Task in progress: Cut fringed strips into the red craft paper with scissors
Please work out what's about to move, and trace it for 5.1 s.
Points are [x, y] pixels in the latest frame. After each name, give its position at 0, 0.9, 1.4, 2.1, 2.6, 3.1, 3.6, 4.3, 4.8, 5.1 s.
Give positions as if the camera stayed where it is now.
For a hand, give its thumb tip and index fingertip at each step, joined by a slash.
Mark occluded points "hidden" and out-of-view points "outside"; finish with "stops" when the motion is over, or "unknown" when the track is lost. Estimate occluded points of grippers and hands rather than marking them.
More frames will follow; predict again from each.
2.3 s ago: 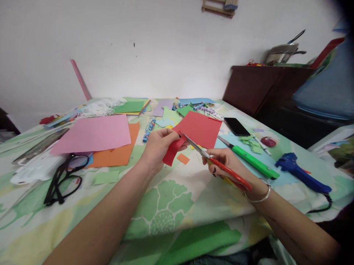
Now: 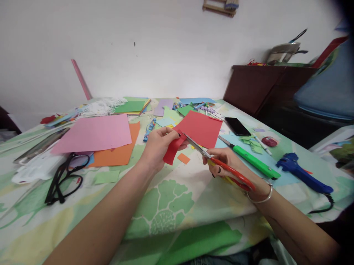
right hand: [212, 173]/[206, 165] [208, 172]/[206, 166] [206, 170]/[207, 166] [207, 171]/[207, 166] [206, 170]/[207, 166] [208, 170]/[207, 166] [207, 171]/[207, 167] [210, 172]/[206, 166] [206, 171]/[208, 166] [206, 169]/[207, 166]

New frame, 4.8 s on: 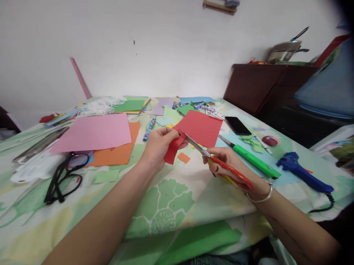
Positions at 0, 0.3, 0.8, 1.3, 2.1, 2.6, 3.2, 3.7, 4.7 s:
small red paper piece: [174, 148] [174, 148] [174, 148] [174, 148] [174, 148] [173, 148] [171, 146] [177, 147] [205, 115]
scissors with red and yellow handles: [218, 163] [218, 163] [218, 163] [218, 163] [218, 163] [218, 163] [220, 137] [223, 138] [235, 128]
left hand: [182, 133]/[178, 136] [182, 133]/[178, 136] [183, 134]/[180, 136] [183, 134]/[179, 136] [182, 134]/[178, 136] [181, 133]/[177, 136] [178, 135]/[172, 139] [183, 135]/[176, 141] [211, 108]/[210, 112]
right hand: [207, 170]/[208, 166] [206, 168]/[207, 166] [206, 169]/[207, 166] [204, 167]/[208, 167] [204, 169]/[207, 166] [205, 169]/[206, 166] [213, 137]/[208, 142] [214, 139]/[207, 141] [232, 125]/[223, 136]

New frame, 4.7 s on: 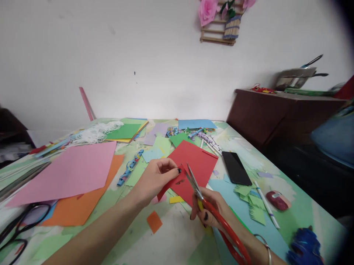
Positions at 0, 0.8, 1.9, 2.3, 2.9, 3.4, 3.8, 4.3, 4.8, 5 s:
right hand: [199, 214]/[197, 211] [198, 219]/[195, 212] [204, 209]/[198, 205] [202, 211]/[197, 207] [196, 213]/[195, 212] [193, 219]/[194, 212] [194, 218]/[195, 212] [192, 216]/[197, 213] stops

